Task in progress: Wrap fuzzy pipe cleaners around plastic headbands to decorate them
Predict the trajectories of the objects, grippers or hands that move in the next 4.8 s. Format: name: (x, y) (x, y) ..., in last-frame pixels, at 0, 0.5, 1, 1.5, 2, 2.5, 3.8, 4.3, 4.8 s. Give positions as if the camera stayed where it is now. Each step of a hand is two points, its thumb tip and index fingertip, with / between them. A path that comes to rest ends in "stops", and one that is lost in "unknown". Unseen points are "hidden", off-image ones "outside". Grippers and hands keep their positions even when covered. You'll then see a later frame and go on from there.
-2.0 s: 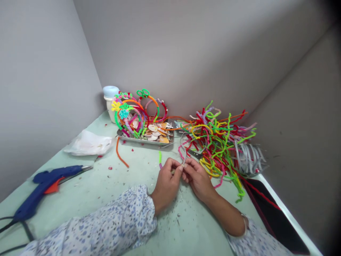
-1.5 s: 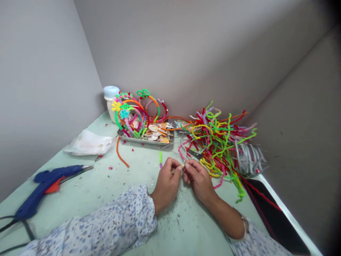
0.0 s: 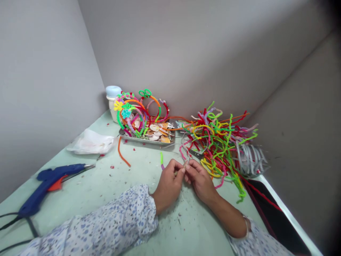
plastic headband partly wrapped in green, purple and cream: (184, 167) (185, 168) (185, 169) (186, 169) (185, 168) (185, 168) (192, 167) (192, 166) (189, 168)
left hand: (185, 169)/(186, 173) (187, 170)/(187, 172) (187, 170)/(185, 169) (187, 170)/(186, 169) (186, 170)/(185, 169) (185, 171)/(185, 169) (186, 175)/(190, 161) (187, 171)/(191, 170) (188, 171)/(192, 168)
right hand: (187, 165)/(186, 171) (187, 165)/(188, 170) (188, 163)/(188, 167) (188, 163)/(188, 167) (188, 164)/(188, 168) (188, 162)/(188, 166) (196, 158)/(196, 161) (197, 158)/(196, 162) (191, 162)/(190, 164)

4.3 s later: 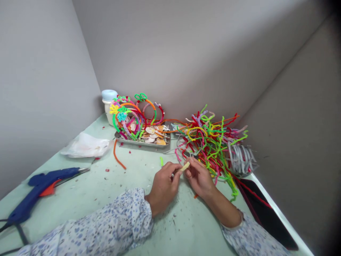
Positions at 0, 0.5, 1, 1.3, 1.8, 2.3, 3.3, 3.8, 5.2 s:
plastic headband partly wrapped in green, purple and cream: (185, 166) (183, 169) (181, 169) (180, 169) (179, 168) (181, 168) (180, 149) (175, 154) (173, 152)
left hand: (180, 172)/(185, 171) (182, 172)/(186, 169) (181, 171)/(185, 173) (180, 170)/(182, 176) (180, 171)/(183, 167) (172, 167)/(175, 161) (171, 145)/(174, 152) (171, 155)/(170, 159) (168, 150)/(170, 155)
right hand: (191, 158)/(190, 162) (185, 163)/(184, 165) (183, 165)/(183, 166) (183, 165)/(183, 168) (183, 162)/(182, 167) (184, 160)/(182, 160) (193, 157)/(188, 159) (191, 155)/(186, 162) (190, 163)/(184, 158)

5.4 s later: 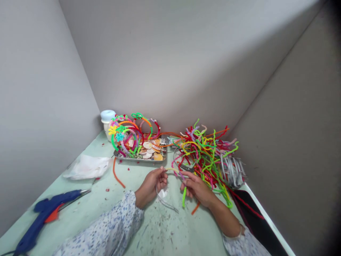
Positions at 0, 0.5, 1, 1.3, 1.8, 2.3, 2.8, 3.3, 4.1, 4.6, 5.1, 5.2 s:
plastic headband partly wrapped in green, purple and cream: (168, 169) (169, 171) (170, 172) (170, 173) (171, 176) (175, 178) (176, 183) stops
pale pink pipe cleaner: hidden hidden hidden hidden hidden (205, 131) (207, 132) (210, 132) (205, 131) (196, 126) (189, 113) (190, 113)
left hand: (165, 168)/(167, 171) (165, 168)/(168, 170) (165, 169)/(169, 171) (166, 170)/(169, 171) (169, 174)/(170, 174) (174, 180)/(174, 180) (173, 178)/(175, 178) (200, 139)/(205, 137) (209, 133)/(209, 136) (199, 126)/(200, 128) (181, 107)/(183, 109) (179, 102)/(181, 105)
right hand: (184, 180)/(180, 173) (183, 179)/(181, 179) (184, 181)/(184, 184) (185, 182)/(184, 185) (188, 176)/(187, 173) (207, 133)/(206, 136) (206, 133)/(207, 136) (207, 130)/(209, 137) (209, 152)/(211, 138) (215, 151)/(215, 142) (217, 151)/(218, 146) (216, 152)/(218, 145)

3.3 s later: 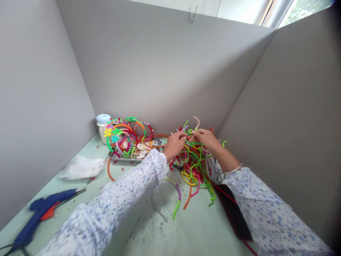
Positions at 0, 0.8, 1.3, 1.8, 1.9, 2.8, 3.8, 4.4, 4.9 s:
pale pink pipe cleaner: (194, 132) (190, 131) (182, 127) (176, 117) (176, 116) (167, 146) (154, 179) (152, 187) (152, 190)
left hand: (185, 138)/(189, 137) (193, 133)/(193, 136) (185, 127)/(186, 129) (169, 111)/(170, 113) (167, 107)/(169, 109) (171, 146)/(172, 148) (161, 169)/(163, 170) (160, 170)/(162, 173) (163, 173)/(165, 176)
right hand: (191, 131)/(193, 137) (195, 150)/(197, 138) (200, 150)/(201, 142) (203, 149)/(204, 145) (202, 150)/(203, 145) (187, 136)/(185, 138) (173, 163)/(173, 162) stops

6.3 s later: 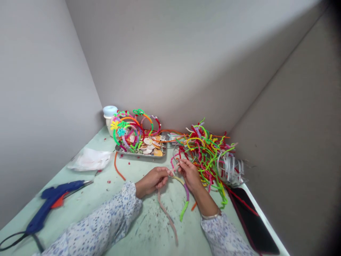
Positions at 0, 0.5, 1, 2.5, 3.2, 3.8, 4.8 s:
right hand: (181, 161)/(180, 161) (183, 161)/(184, 157) (180, 161)/(177, 165) (183, 159)/(182, 163) (184, 159)/(182, 160) (184, 159)/(185, 161) (186, 160)/(188, 161)

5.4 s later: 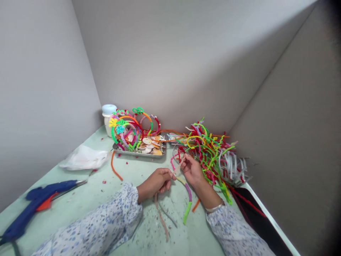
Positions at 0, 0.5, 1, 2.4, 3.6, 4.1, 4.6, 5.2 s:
pale pink pipe cleaner: (159, 190) (159, 189) (159, 189) (168, 178) (172, 173) (174, 173) stops
right hand: (185, 155)/(186, 157) (189, 153)/(187, 155) (188, 155)/(189, 160) (180, 158)/(177, 161) (180, 158)/(179, 163) (181, 158)/(180, 162) stops

